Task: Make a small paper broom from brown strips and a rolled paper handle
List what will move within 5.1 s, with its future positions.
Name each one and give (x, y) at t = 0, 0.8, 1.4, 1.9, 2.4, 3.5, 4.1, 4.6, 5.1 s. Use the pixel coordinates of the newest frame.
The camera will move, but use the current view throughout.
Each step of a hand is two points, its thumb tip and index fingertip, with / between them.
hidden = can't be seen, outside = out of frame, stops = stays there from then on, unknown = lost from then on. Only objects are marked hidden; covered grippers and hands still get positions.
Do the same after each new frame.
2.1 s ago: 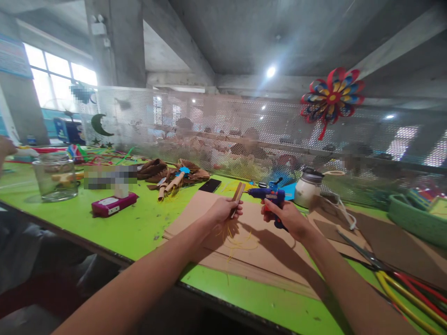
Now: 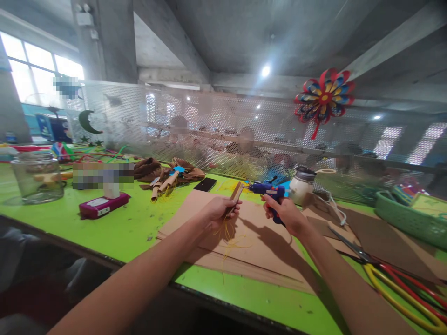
right hand: (265, 197)/(265, 204) (267, 196)/(265, 201) (268, 195)/(266, 200) (264, 201)/(264, 211) (266, 199)/(267, 210) (266, 199)/(267, 212) (266, 200)/(265, 209) (265, 202)/(268, 214) (270, 197)/(270, 206)

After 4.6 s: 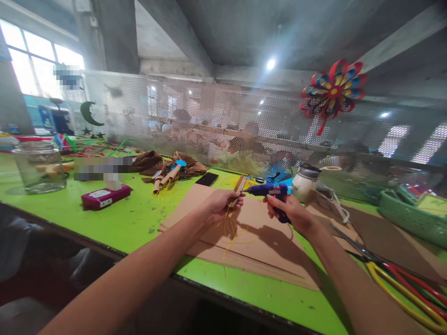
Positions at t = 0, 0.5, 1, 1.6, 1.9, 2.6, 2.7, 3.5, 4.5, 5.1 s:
blue hot glue gun: (275, 193) (281, 189) (273, 193) (282, 188) (279, 190) (276, 193) (275, 194) (283, 190) (262, 205) (261, 205)
rolled brown paper handle with yellow string: (237, 193) (236, 192) (237, 192) (240, 192) (239, 191) (240, 192) (240, 192) (241, 193) (236, 189) (255, 207)
left hand: (239, 196)/(245, 195) (239, 196)/(244, 195) (241, 195)/(245, 195) (242, 197)/(248, 197) (240, 196)/(246, 196) (242, 197)/(247, 197) (242, 197)/(247, 197) (242, 197)/(248, 198) (237, 195)/(241, 195) (250, 213)/(256, 219)
right hand: (269, 197)/(271, 210) (274, 193)/(273, 202) (268, 197)/(266, 205) (276, 191)/(273, 198) (274, 194)/(271, 201) (274, 197)/(269, 204) (273, 197)/(268, 205) (278, 192)/(274, 199) (267, 212)/(268, 205) (269, 199)/(259, 197)

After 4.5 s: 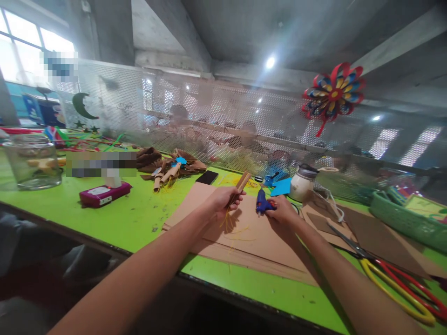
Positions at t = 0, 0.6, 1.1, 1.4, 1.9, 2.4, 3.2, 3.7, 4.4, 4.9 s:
blue hot glue gun: (263, 204) (266, 205) (272, 207) stops
rolled brown paper handle with yellow string: (240, 188) (258, 206) (263, 212) (263, 214) (262, 213) (262, 212) (263, 210) stops
left hand: (240, 193)/(245, 194) (253, 212)/(259, 217) (253, 216)/(262, 225) (253, 216)/(261, 228) (257, 209)/(265, 222) (266, 204)/(271, 220) (263, 203)/(270, 220) (264, 205)/(269, 222) (265, 207)/(268, 222) (268, 212)/(267, 218)
right hand: (267, 211)/(268, 204) (273, 198)/(262, 196) (279, 221)/(266, 206) (281, 220)/(270, 207) (284, 216)/(277, 209) (282, 214)/(273, 202) (289, 207)/(284, 203) (290, 204)/(289, 205) (289, 203)/(289, 204) (287, 204)/(285, 203)

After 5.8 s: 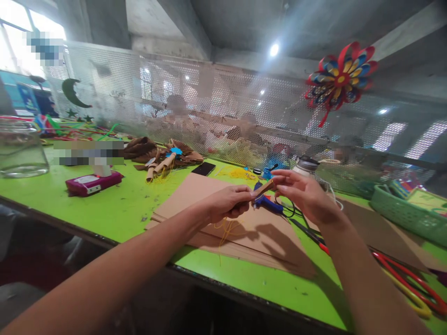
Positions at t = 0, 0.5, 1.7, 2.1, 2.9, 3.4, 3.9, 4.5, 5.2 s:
rolled brown paper handle with yellow string: (254, 196) (255, 199) (253, 207) (252, 209) (250, 210) (247, 210) (247, 212) (242, 210) (243, 213)
left hand: (257, 196)/(252, 203) (258, 199)/(260, 208) (261, 209)/(259, 214) (261, 209)/(258, 211) (259, 210)/(262, 207) (262, 209)/(268, 195) (263, 209)/(269, 201) (261, 203)/(266, 194) (262, 204)/(266, 188)
right hand: (279, 187)/(274, 175) (281, 187)/(275, 183) (276, 195)/(274, 197) (273, 193)/(272, 193) (267, 195)/(267, 196) (268, 193)/(266, 195) (266, 194)/(266, 196) (270, 190)/(264, 181) (264, 196)/(260, 178)

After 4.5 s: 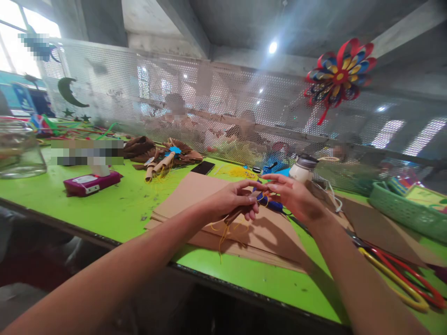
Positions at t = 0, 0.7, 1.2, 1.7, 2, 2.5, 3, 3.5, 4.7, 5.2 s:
left hand: (261, 200)/(266, 192) (261, 202)/(266, 186) (258, 196)/(253, 201) (259, 199)/(256, 203) (259, 199)/(255, 204) (257, 200)/(252, 203) (260, 202)/(255, 211) (257, 200)/(252, 209) (257, 200)/(252, 208) (253, 195)/(251, 206)
right hand: (269, 187)/(263, 179) (263, 194)/(260, 176) (256, 195)/(253, 183) (255, 193)/(253, 186) (256, 195)/(253, 187) (256, 190)/(253, 193) (254, 192)/(259, 201) (252, 193)/(256, 200) (254, 190)/(257, 195) (257, 190)/(260, 196)

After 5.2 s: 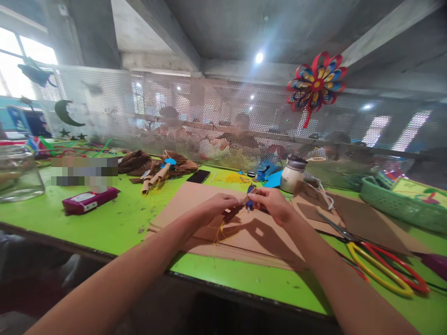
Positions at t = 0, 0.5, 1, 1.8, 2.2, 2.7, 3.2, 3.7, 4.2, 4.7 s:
rolled brown paper handle with yellow string: (235, 210) (233, 220) (231, 200) (223, 192) (220, 188) (214, 185) (214, 187) (223, 185) (226, 188) (229, 190)
left hand: (244, 201)/(244, 211) (246, 207)/(246, 210) (236, 190)/(236, 192) (223, 182)/(223, 184) (217, 180)/(218, 182) (211, 177)/(211, 179) (213, 179)/(213, 181) (226, 180)/(226, 185) (229, 182)/(229, 186) (231, 187)/(231, 186)
right hand: (248, 196)/(252, 201) (243, 199)/(245, 206) (237, 198)/(240, 203) (224, 217)/(222, 217) (223, 228)/(226, 240) (225, 227)/(227, 232) (225, 221)/(226, 222) (226, 204)/(234, 198) (228, 205)/(235, 202) (231, 205)/(236, 202)

